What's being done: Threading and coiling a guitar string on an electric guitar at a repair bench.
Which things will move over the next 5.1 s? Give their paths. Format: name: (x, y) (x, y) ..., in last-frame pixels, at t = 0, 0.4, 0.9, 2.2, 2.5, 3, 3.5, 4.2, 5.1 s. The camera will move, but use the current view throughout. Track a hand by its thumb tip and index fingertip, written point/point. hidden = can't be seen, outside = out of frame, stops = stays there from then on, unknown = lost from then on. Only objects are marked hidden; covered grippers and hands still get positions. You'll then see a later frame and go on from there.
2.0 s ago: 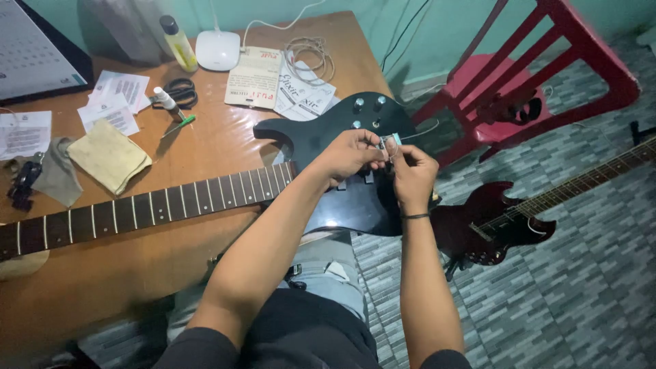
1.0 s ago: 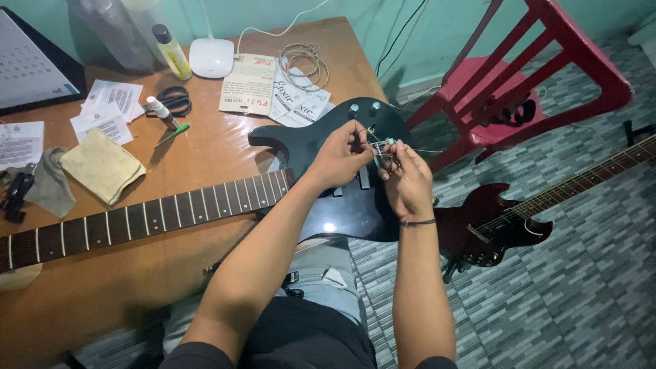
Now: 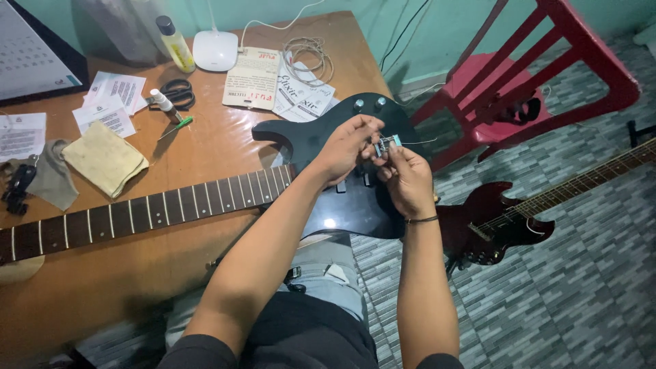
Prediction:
left hand: (376, 124)/(382, 126) (385, 149)/(387, 123) (383, 147)/(385, 127) (374, 147)/(377, 131) (380, 165)/(386, 134) (376, 163)/(382, 135) (380, 165)/(384, 140) (388, 155)/(389, 155) (383, 153)/(384, 151)
right hand: (390, 147)/(385, 155) (394, 152)/(389, 155) (391, 151)/(389, 155) (382, 150)/(384, 148) (387, 158)/(387, 157) (384, 163)/(386, 166) (389, 167)/(402, 157) (392, 164)/(414, 152) (402, 164)/(415, 162)

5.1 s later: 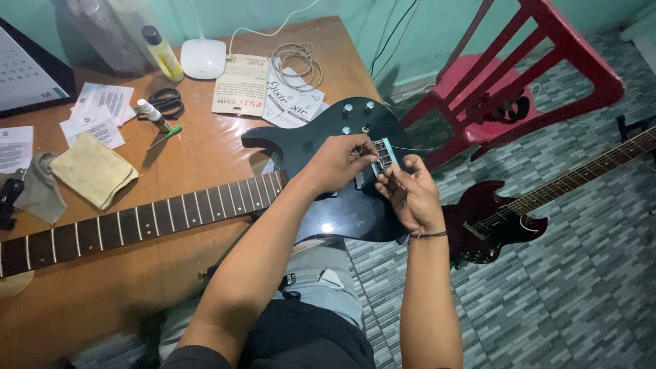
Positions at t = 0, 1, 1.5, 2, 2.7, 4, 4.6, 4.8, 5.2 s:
thin silver guitar string: (381, 151) (377, 151) (375, 146) (375, 145) (388, 142) (393, 143) (390, 145) stops
left hand: (373, 158)/(374, 156) (363, 129)/(378, 128) (356, 135)/(360, 152) (346, 141)/(344, 148) (367, 143)/(367, 141) (371, 140)/(389, 132) (386, 137)/(368, 138) (383, 141)/(372, 139) (377, 142)/(383, 123)
right hand: (393, 168)/(405, 165) (391, 167)/(405, 159) (405, 148)/(403, 130) (413, 145)/(412, 147) (420, 140)/(422, 136) (410, 146)/(406, 147) (405, 165)/(404, 164) (406, 165)/(404, 164) (397, 153)/(398, 151)

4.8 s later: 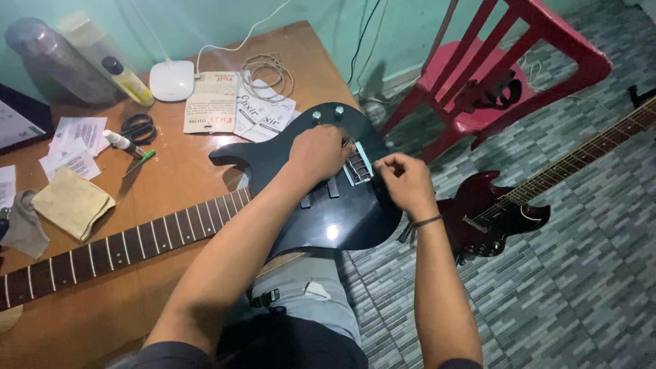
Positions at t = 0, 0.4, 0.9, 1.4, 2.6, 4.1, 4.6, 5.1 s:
left hand: (350, 145)/(342, 144) (344, 147)/(351, 126) (349, 144)/(357, 146) (348, 133)/(336, 143) (356, 141)/(352, 140) (355, 149)/(349, 146) (348, 142)/(349, 133) (349, 150)/(352, 146)
right hand: (379, 167)/(377, 166) (365, 157)/(367, 154) (365, 148)/(365, 153) (369, 152)/(367, 152) (385, 142)/(383, 144) (382, 144)/(380, 148) (389, 142)/(383, 147) (381, 140)/(384, 147)

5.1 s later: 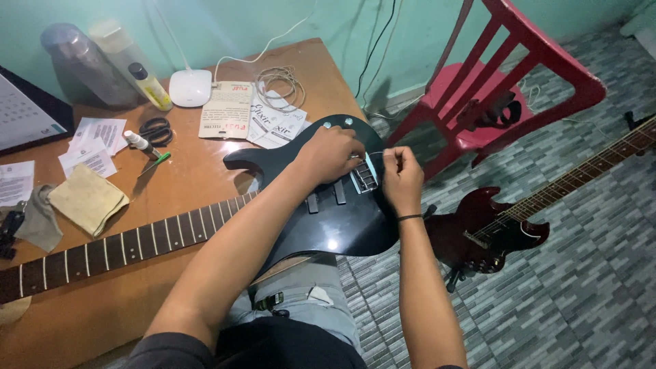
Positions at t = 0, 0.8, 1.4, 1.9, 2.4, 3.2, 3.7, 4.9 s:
left hand: (357, 160)/(359, 156) (356, 160)/(354, 159) (355, 161)/(355, 161) (348, 166)/(350, 160) (356, 157)/(351, 157) (361, 155)/(360, 156) (358, 165)/(357, 160) (355, 160)/(359, 140)
right hand: (387, 152)/(389, 158) (374, 144)/(373, 151) (384, 141)/(377, 153) (388, 149)/(388, 159) (376, 141)/(371, 149) stops

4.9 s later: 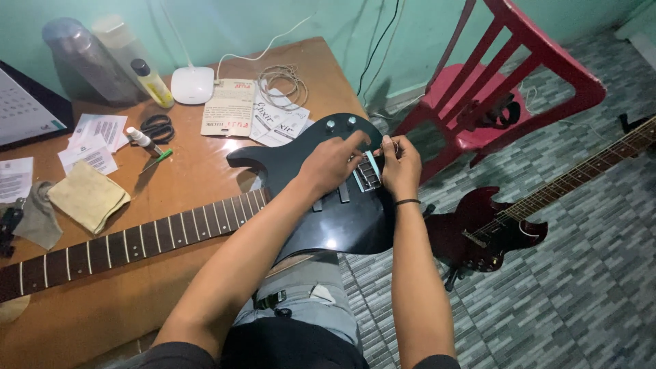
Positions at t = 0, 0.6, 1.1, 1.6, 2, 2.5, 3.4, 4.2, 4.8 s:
thin silver guitar string: (369, 154) (369, 152) (380, 154) (368, 155) (370, 153) (370, 153) (362, 149) (251, 200) (327, 217)
left hand: (360, 158)/(364, 138) (364, 151)/(367, 134) (357, 159)/(375, 154) (364, 160)/(366, 146) (360, 164)/(357, 159) (361, 156)/(355, 160) (352, 121)/(350, 134) outside (151, 230)/(155, 237)
right hand: (385, 138)/(380, 150) (373, 152)/(375, 147) (377, 155)/(377, 149) (379, 149)/(380, 148) (376, 147)/(379, 146) (380, 147)/(381, 148) (372, 166)/(375, 147) (470, 198)/(478, 219) (356, 154)/(340, 164)

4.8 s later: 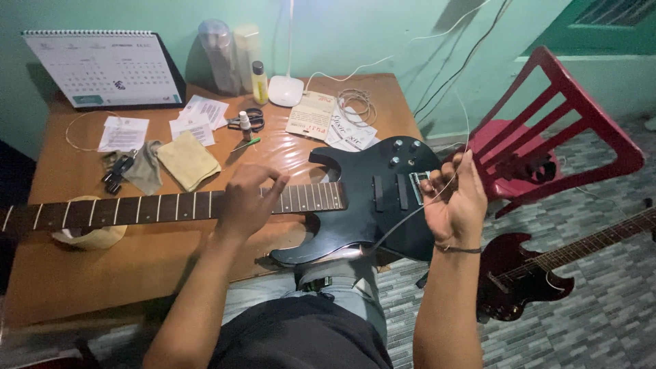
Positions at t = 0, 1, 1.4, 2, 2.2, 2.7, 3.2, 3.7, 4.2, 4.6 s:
thin silver guitar string: (428, 202) (412, 207) (384, 245) (357, 231) (364, 224) (369, 221) (365, 221) (376, 215) (356, 246) (339, 256)
left hand: (285, 174)/(283, 182) (325, 244)/(359, 273) (262, 184)/(268, 204) (266, 178)/(290, 172) (267, 179)/(292, 172) (280, 188)/(304, 179) (285, 195)/(300, 183) (311, 230)/(320, 201) (319, 217)/(327, 221) (309, 210)/(318, 232)
right hand: (471, 155)/(455, 160) (449, 195)/(435, 198) (400, 234)/(391, 244) (401, 228)/(413, 216) (421, 232)/(429, 221) (446, 248)/(451, 243) (344, 211)/(353, 213) (307, 224)/(308, 221) (337, 186)/(356, 163) (318, 206)/(296, 196)

